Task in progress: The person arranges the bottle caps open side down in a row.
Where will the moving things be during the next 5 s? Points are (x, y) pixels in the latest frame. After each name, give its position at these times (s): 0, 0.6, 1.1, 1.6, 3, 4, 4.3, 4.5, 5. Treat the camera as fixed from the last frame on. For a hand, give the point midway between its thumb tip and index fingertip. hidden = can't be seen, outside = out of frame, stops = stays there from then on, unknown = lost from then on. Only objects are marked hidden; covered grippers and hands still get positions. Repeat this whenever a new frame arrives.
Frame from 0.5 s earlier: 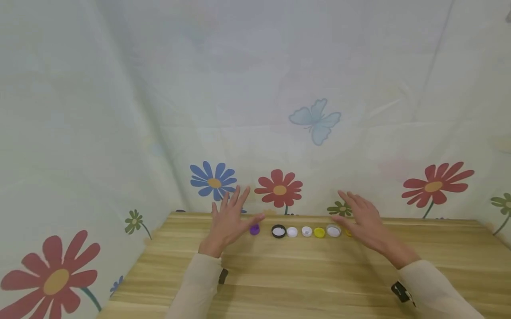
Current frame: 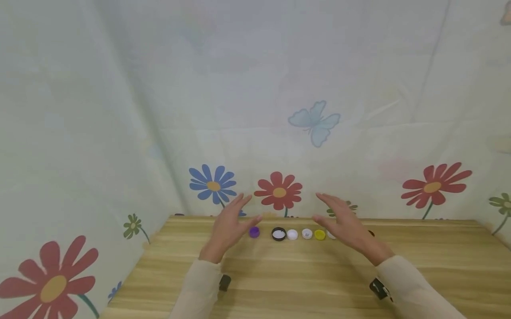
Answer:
left hand: (252, 205) (248, 207) (247, 209) (246, 211) (245, 223) (248, 229) (248, 230) (250, 228) (251, 223)
right hand: (309, 204) (294, 204) (281, 206) (272, 211) (256, 222) (252, 227) (251, 228) (251, 227) (252, 222)

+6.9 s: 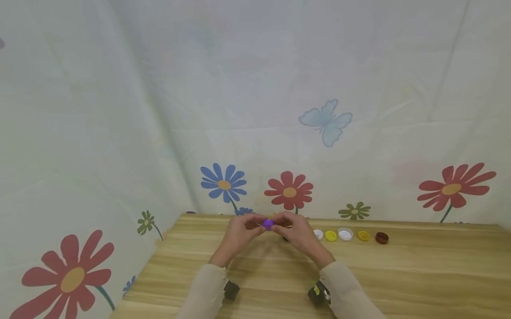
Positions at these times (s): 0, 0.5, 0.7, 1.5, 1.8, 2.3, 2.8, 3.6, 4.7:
purple bottle cap: (267, 224) (268, 225) (268, 226) (269, 228) (268, 230) (267, 235) (266, 241) (267, 243) (265, 247)
left hand: (262, 222) (264, 223) (264, 224) (264, 227) (264, 229) (262, 234) (261, 240) (261, 243) (260, 245)
right hand: (266, 223) (267, 221) (266, 221) (265, 226) (266, 229) (265, 234) (263, 239) (263, 244) (263, 245)

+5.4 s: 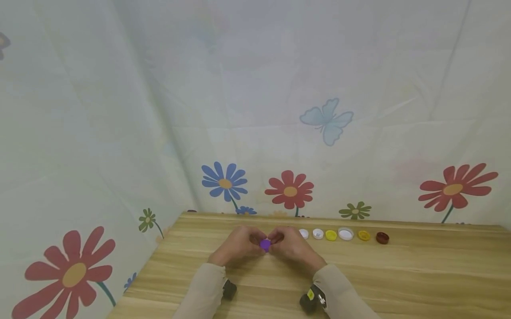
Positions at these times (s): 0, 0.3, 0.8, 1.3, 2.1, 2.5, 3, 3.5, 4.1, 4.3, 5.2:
black bottle cap: (289, 232) (289, 232) (289, 232) (289, 232) (289, 232) (289, 234) (289, 234) (288, 232) (286, 226) stops
left hand: (261, 244) (263, 240) (267, 231) (272, 229) (278, 231) (279, 231) (279, 232) (278, 231) (276, 225) (275, 224) (278, 219)
right hand: (264, 243) (266, 239) (273, 231) (283, 229) (289, 229) (290, 230) (289, 231) (287, 229) (286, 224) stops

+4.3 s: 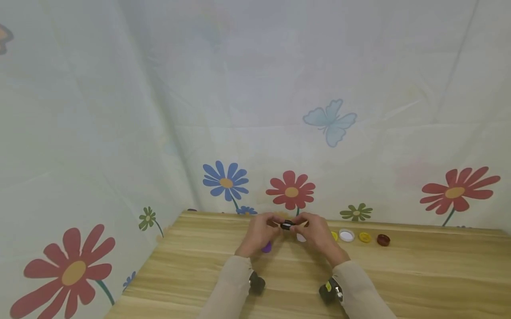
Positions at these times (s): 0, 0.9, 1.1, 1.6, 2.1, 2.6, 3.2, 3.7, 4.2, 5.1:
black bottle cap: (287, 225) (288, 223) (288, 223) (289, 221) (288, 222) (289, 222) (288, 226) (284, 233) (281, 238) (282, 245)
left hand: (276, 224) (279, 220) (279, 219) (279, 219) (281, 220) (281, 219) (281, 223) (277, 232) (274, 237) (273, 243)
right hand: (287, 224) (288, 222) (288, 222) (289, 219) (288, 219) (288, 220) (286, 224) (282, 232) (279, 238) (279, 244)

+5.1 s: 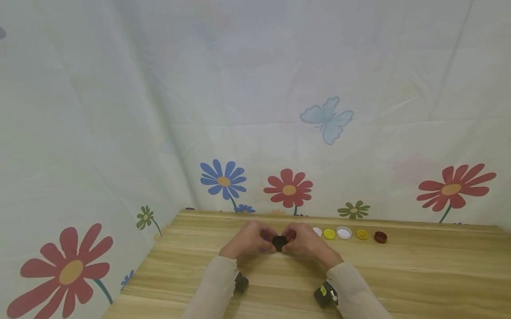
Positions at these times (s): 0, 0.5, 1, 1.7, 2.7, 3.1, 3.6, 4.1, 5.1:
small white bottle cap with printed top: hidden hidden hidden (299, 233) (299, 233) (300, 233) (299, 231) (299, 226) (298, 221)
left hand: (271, 242) (271, 243) (274, 239) (285, 226) (292, 231) (291, 231) (292, 230) (290, 225) (291, 219)
right hand: (277, 242) (278, 243) (279, 240) (293, 228) (297, 230) (296, 231) (296, 230) (296, 222) (297, 220)

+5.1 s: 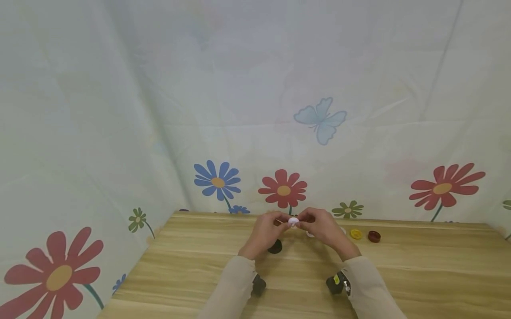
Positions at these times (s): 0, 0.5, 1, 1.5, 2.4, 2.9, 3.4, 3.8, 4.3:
small white bottle cap with printed top: (293, 222) (294, 223) (293, 224) (292, 228) (292, 235) (291, 240) (290, 242) stops
left hand: (286, 220) (287, 221) (286, 223) (286, 226) (286, 234) (286, 239) (285, 242) stops
right hand: (291, 220) (291, 219) (290, 223) (289, 226) (288, 235) (288, 240) (287, 242) stops

